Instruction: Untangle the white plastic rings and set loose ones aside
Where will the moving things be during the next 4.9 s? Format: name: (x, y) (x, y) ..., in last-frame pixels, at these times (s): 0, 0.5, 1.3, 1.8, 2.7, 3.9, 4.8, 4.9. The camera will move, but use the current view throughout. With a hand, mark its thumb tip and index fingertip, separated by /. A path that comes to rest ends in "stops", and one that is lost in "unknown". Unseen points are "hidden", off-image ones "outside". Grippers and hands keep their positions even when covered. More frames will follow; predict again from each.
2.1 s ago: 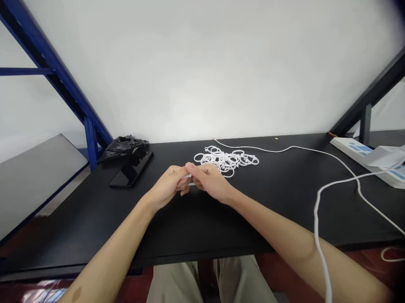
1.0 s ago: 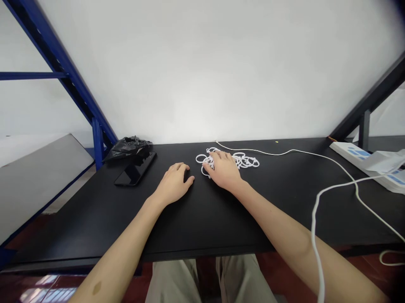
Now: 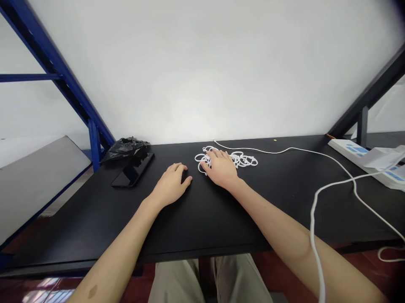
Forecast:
white plastic ring: (202, 167) (202, 168) (198, 174) (198, 174) (200, 170) (192, 165) (189, 167) (190, 168)
left hand: (191, 177)/(188, 171) (191, 176)/(187, 170) (191, 177)/(187, 170) (190, 176)/(188, 170) (184, 184)/(195, 172) (191, 165)/(193, 169) (194, 168)/(191, 156) (195, 170)/(194, 159)
right hand: (204, 161)/(207, 151) (200, 161)/(211, 148) (202, 162)/(208, 154) (203, 162)/(210, 152) (182, 188)/(186, 187) (194, 163)/(196, 166) (197, 162)/(190, 162) (197, 163)/(190, 163)

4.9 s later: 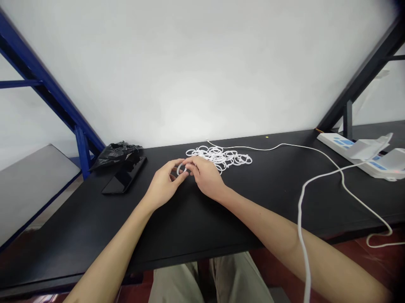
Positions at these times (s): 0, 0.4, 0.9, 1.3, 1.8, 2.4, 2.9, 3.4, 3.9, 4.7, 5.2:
white plastic ring: (182, 170) (182, 170) (182, 170) (178, 169) (160, 169) (158, 170) stops
white plastic ring: hidden hidden hidden hidden hidden hidden hidden hidden (200, 162) (179, 165) (183, 172)
left hand: (187, 171)/(186, 161) (187, 173)/(185, 163) (188, 173)/(184, 163) (184, 171)/(180, 162) (164, 169)/(160, 162) (174, 168)/(174, 165) (178, 171)/(179, 169) (180, 171)/(181, 171) (181, 173)/(182, 174) (183, 173)/(182, 153) (185, 177)/(189, 158)
right hand: (189, 164)/(182, 165) (189, 164)/(180, 163) (189, 164)/(181, 166) (188, 164)/(184, 160) (201, 161)/(203, 156) (200, 160)/(202, 158) (198, 161)/(200, 158) (198, 160)/(200, 158) (199, 158)/(200, 153) (181, 171)/(180, 173) (186, 166)/(181, 165)

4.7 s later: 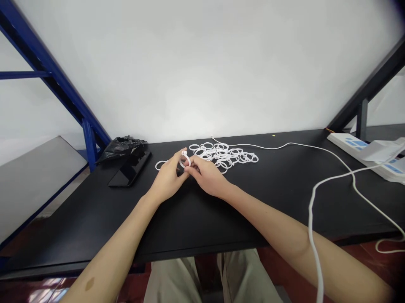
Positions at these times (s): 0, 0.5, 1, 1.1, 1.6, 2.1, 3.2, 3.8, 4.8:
white plastic ring: (185, 161) (189, 168) (188, 166) (189, 167) (185, 162) (163, 164) stops
white plastic ring: hidden hidden hidden hidden hidden hidden (199, 161) (196, 154) (199, 151)
left hand: (189, 169)/(188, 149) (190, 173)/(194, 155) (193, 171)/(191, 158) (194, 172)/(192, 160) (190, 167)/(187, 154) (166, 166)/(161, 157) (197, 171)/(196, 162) (201, 156)/(202, 156) (199, 156)/(200, 159)
right hand: (187, 167)/(185, 169) (191, 162)/(187, 161) (192, 161)/(187, 160) (193, 160)/(188, 163) (194, 156)/(191, 154) (206, 156)/(206, 155) (206, 149)/(202, 152) (211, 148)/(208, 152) (203, 156)/(202, 160)

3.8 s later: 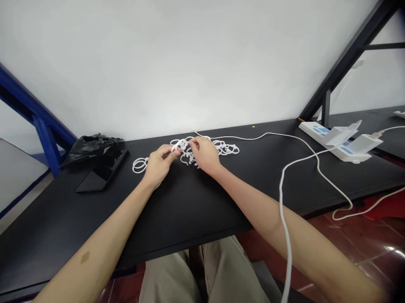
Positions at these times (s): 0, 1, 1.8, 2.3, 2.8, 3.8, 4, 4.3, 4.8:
white plastic ring: (177, 148) (179, 146) (164, 147) (178, 158) (173, 145) (175, 155) (176, 156) (175, 157) (145, 154)
left hand: (181, 150)/(183, 150) (178, 150)/(180, 153) (174, 148)/(178, 150) (179, 161)/(182, 163) (181, 152)/(176, 140) (181, 158)/(176, 147) (181, 159)/(178, 148) (182, 159)/(180, 149) (153, 154)/(146, 147)
right hand: (192, 141)/(190, 146) (185, 150)/(184, 154) (190, 148)/(190, 149) (182, 157)/(174, 155) (177, 153)/(173, 156) (182, 146)/(173, 147) (182, 146)/(174, 149) (183, 146)/(175, 149) (172, 169)/(172, 161)

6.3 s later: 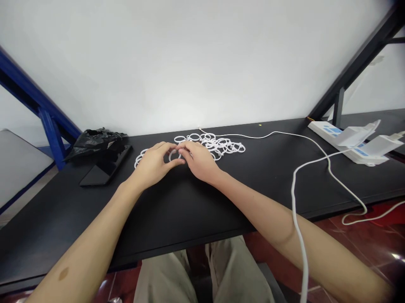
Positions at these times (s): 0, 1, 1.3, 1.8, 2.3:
white plastic ring: (175, 156) (178, 157) (162, 149) (158, 153) hidden
left hand: (185, 160)/(180, 151) (185, 161)/(182, 154) (170, 151)/(164, 144) (168, 153)/(166, 145) (178, 158)/(178, 153)
right hand: (182, 149)/(175, 152) (183, 148)/(178, 152) (189, 142)/(185, 145) (186, 160)/(188, 158) (187, 159)/(186, 155)

